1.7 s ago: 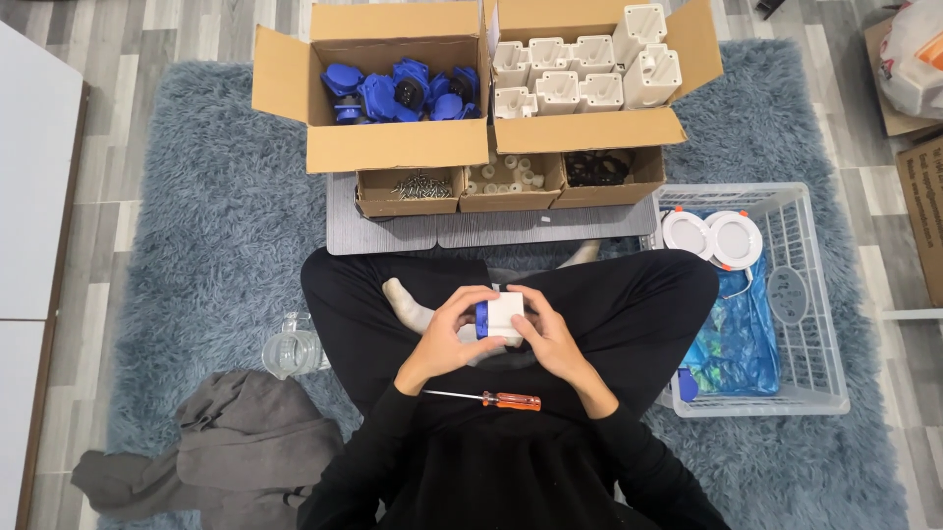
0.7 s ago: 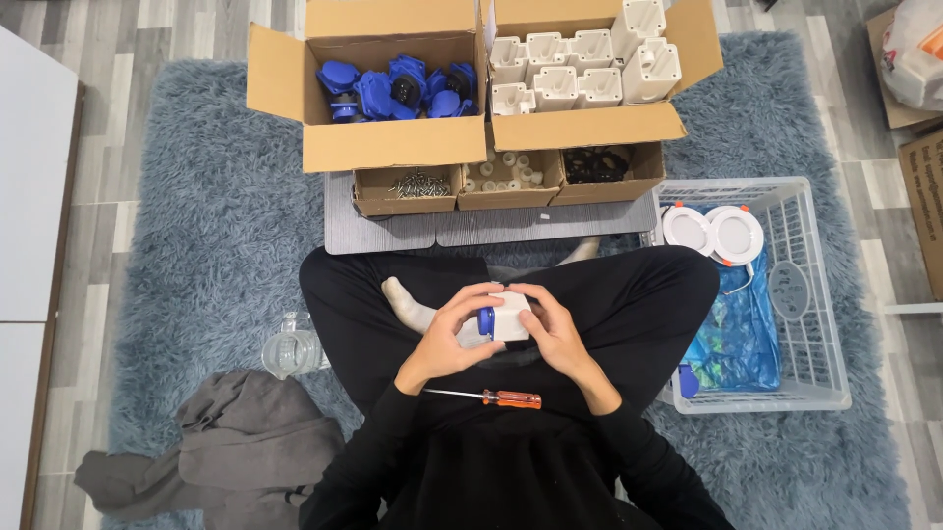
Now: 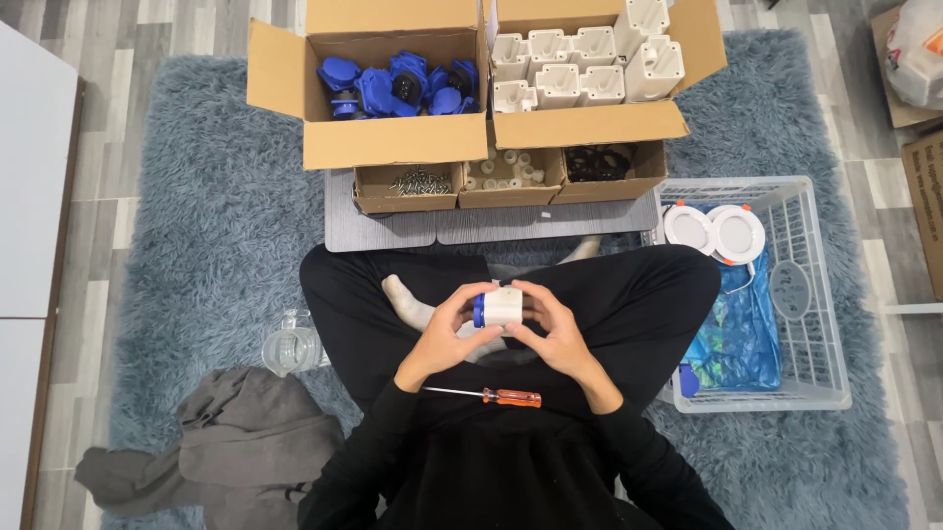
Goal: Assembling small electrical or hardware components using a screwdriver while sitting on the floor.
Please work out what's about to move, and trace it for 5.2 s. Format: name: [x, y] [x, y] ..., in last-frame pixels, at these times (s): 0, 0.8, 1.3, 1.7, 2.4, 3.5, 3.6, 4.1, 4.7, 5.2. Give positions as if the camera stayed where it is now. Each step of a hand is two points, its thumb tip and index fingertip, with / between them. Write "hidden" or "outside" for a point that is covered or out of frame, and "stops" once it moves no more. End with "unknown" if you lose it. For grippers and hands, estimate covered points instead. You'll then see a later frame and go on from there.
assembled blue and white socket: [498, 308] [499, 317] [500, 320] [501, 323] [641, 317] hidden hidden hidden hidden hidden
blue socket cover with black core: [407, 85] [407, 85] [407, 85] [407, 85] hidden hidden hidden [414, 109] [418, 103] [401, 141]
left hand: [501, 331]/[495, 285] [506, 343]/[498, 295] [501, 330]/[501, 301] [511, 351]/[508, 302] [519, 341]/[523, 308] [510, 321]/[515, 300] [497, 289]/[500, 269] [423, 124]/[414, 95] [428, 117]/[422, 92] [374, 94]/[420, 126]
right hand: [505, 330]/[511, 285] [508, 331]/[509, 293] [504, 343]/[503, 304] [512, 329]/[507, 304] [639, 341]/[651, 304] [666, 377]/[691, 382] [673, 362]/[690, 357] [639, 260]/[653, 254] [635, 258]/[647, 258] [576, 187]/[578, 187]

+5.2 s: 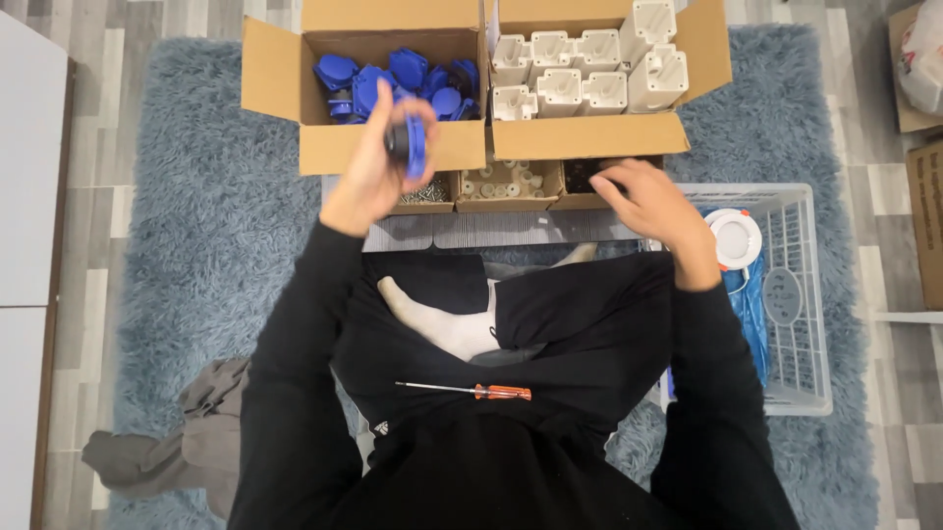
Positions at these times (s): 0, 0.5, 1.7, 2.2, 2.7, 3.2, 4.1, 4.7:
blue socket cover with black core: [408, 146] [466, 268] [485, 246] [486, 236] stops
black rubber gasket: hidden hidden [599, 209] [510, 265] [499, 269] [488, 236] stops
left hand: [378, 89]/[430, 123] [478, 301]/[481, 244] [503, 272]/[493, 228] [495, 276]/[494, 256] [489, 275]/[493, 267] [473, 243]/[477, 242] [481, 245]/[482, 246] [480, 255]/[476, 251]
right hand: [600, 186]/[601, 182] [575, 174]/[596, 181] [611, 217]/[614, 195] [528, 275]/[528, 256] [512, 277]/[509, 274] [505, 245]/[500, 243] stops

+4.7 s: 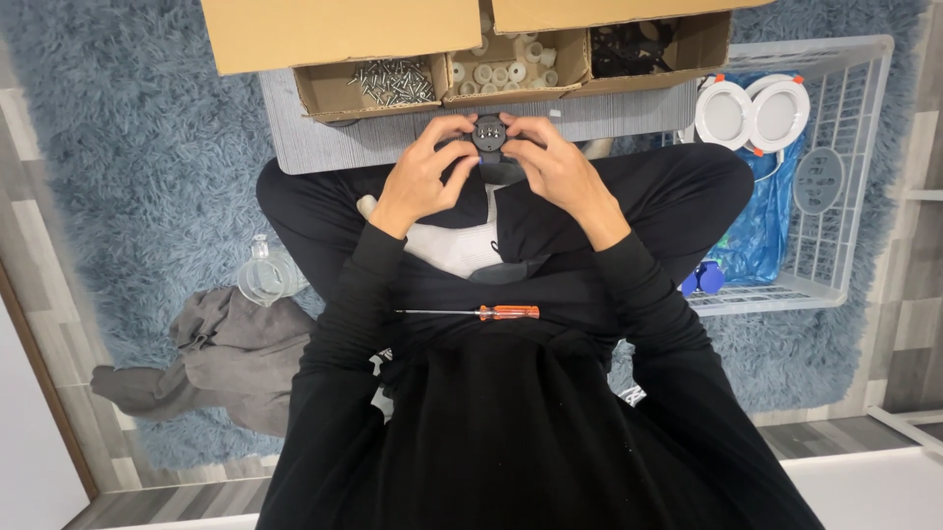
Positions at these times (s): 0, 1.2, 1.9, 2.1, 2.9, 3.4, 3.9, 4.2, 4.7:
blue socket cover with black core: [489, 137] [490, 131] [462, 159] [452, 155] [451, 179] [497, 195] [492, 192] [465, 199] [431, 187]
black rubber gasket: [489, 140] [488, 133] [469, 155] [461, 150] [471, 172] hidden hidden hidden hidden
white plastic socket housing: hidden hidden outside outside [506, 177] [511, 189] [508, 185] [460, 175] [453, 173]
left hand: [480, 158]/[473, 154] [504, 156]/[471, 105] [470, 187]/[440, 126] [463, 185]/[436, 126] [481, 202]/[459, 141] [509, 218]/[499, 169] [507, 219]/[490, 167] [483, 198]/[473, 142] [450, 181]/[450, 145]
right hand: [510, 145]/[505, 147] [537, 136]/[534, 137] outside outside [498, 212]/[499, 171] [487, 211]/[503, 147] [487, 201]/[504, 148] [467, 204]/[472, 164] [487, 71]/[494, 38]

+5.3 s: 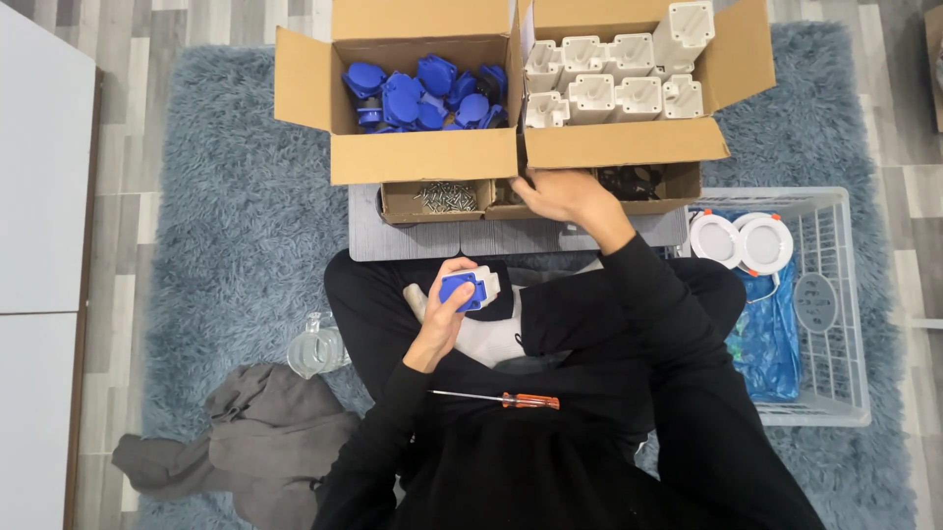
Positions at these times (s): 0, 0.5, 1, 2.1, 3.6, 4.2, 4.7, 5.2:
blue socket cover with black core: [461, 291] [461, 284] [469, 292] [522, 330] [503, 239] stops
white plastic socket housing: [480, 286] [482, 281] [485, 287] [517, 307] [499, 253] stops
small white cable grommet: hidden [523, 274] [506, 287] hidden hidden hidden hidden hidden
orange-handled screwdriver: [519, 400] [519, 400] [519, 400] [519, 400] [564, 331] [491, 198] [524, 194] [575, 213]
left hand: [473, 282]/[475, 265] [472, 273]/[475, 260] [481, 282]/[480, 265] [536, 334]/[527, 298] [527, 255]/[496, 226] [529, 271]/[480, 230] [462, 243]/[430, 219] [459, 213]/[454, 197]
right hand: [511, 179]/[529, 185] [523, 280]/[518, 264] [509, 295]/[505, 284] [532, 273]/[514, 312] [586, 345]/[586, 330] [503, 214]/[508, 197] [542, 205]/[559, 192] [615, 214]/[632, 201]

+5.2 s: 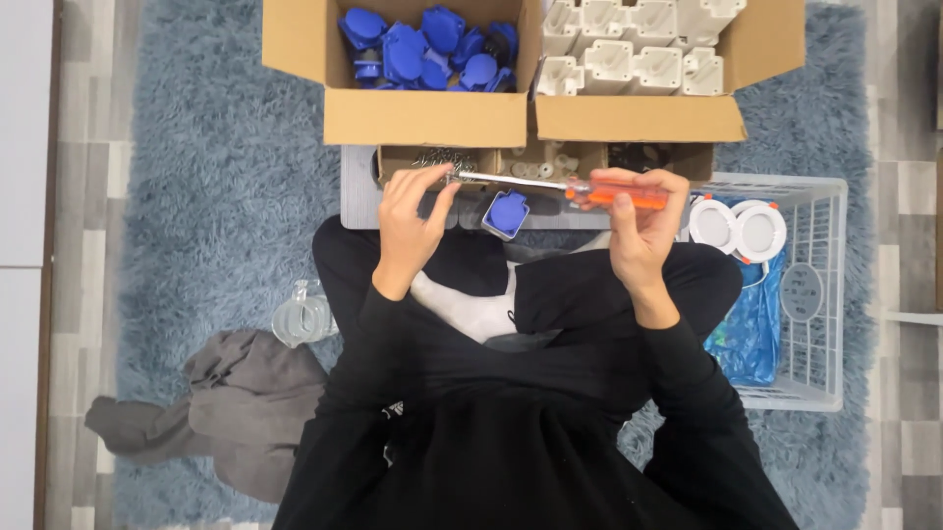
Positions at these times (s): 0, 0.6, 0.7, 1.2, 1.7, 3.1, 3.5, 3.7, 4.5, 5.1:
blue socket cover with black core: [507, 212] [507, 212] [507, 212] [504, 215] [502, 218] [500, 221] [502, 222] [500, 222] stops
white plastic socket housing: [501, 224] [501, 224] [501, 224] [501, 228] [499, 232] [499, 236] [499, 237] stops
orange-handled screwdriver: [586, 193] [599, 203] [606, 204] [623, 168] [591, 160] [558, 163] [552, 171] [553, 166] [553, 175] [547, 181]
small metal screw: [451, 177] [453, 203] [462, 218] [527, 215] [521, 209] hidden hidden hidden hidden hidden
left hand: [457, 183]/[452, 165] [451, 205]/[460, 203] [460, 214]/[468, 213] [520, 254]/[510, 207] [510, 240]/[507, 216] [511, 243]/[508, 219] [513, 242]/[509, 220] [510, 244]/[507, 221] [508, 248]/[504, 226] [506, 252]/[503, 229]
right hand: [624, 194]/[642, 181] [628, 207]/[650, 180] [628, 207]/[661, 171] [629, 165]/[680, 108] [587, 162]/[617, 108] [524, 173]/[542, 109] [555, 184]/[538, 127] [531, 178]/[535, 125] [509, 175]/[533, 124] [518, 189]/[530, 143]

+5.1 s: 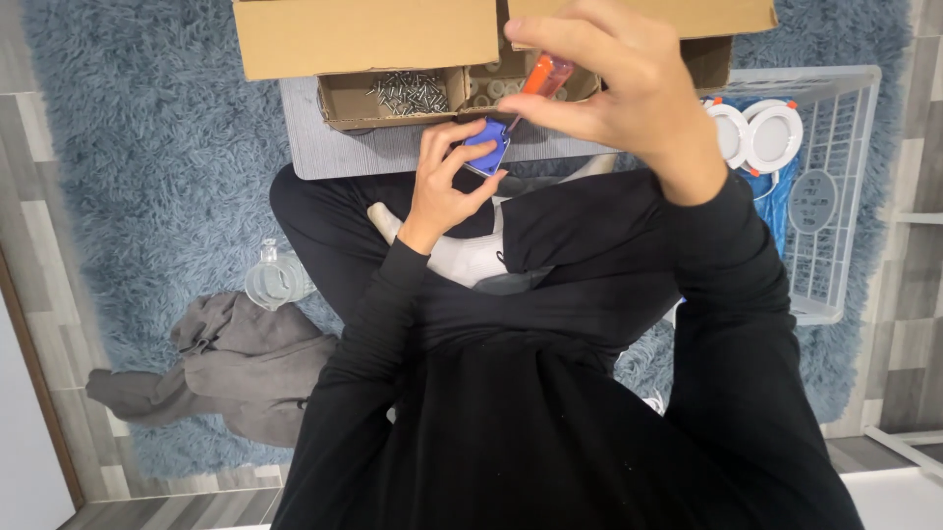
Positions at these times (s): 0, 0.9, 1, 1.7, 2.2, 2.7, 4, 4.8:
orange-handled screwdriver: [539, 84] [544, 98] [543, 99] [528, 109] [561, 92] [471, 75] [576, 91] [601, 124]
small metal screw: hidden hidden hidden hidden hidden hidden [399, 68] [429, 131]
left hand: [500, 173]/[494, 146] [499, 175]/[493, 148] [498, 175]/[493, 148] [499, 176]/[491, 148] [506, 175]/[495, 146] [518, 159]/[492, 138] [410, 111]/[372, 75] [432, 132]/[433, 112]
right hand: [504, 97]/[515, 30] [487, 93]/[505, 31] [485, 95]/[505, 29] [509, 125]/[509, 53] [571, 98]/[636, 53] [461, 95]/[478, 79] [608, 98]/[645, 82] [644, 126]/[674, 107]

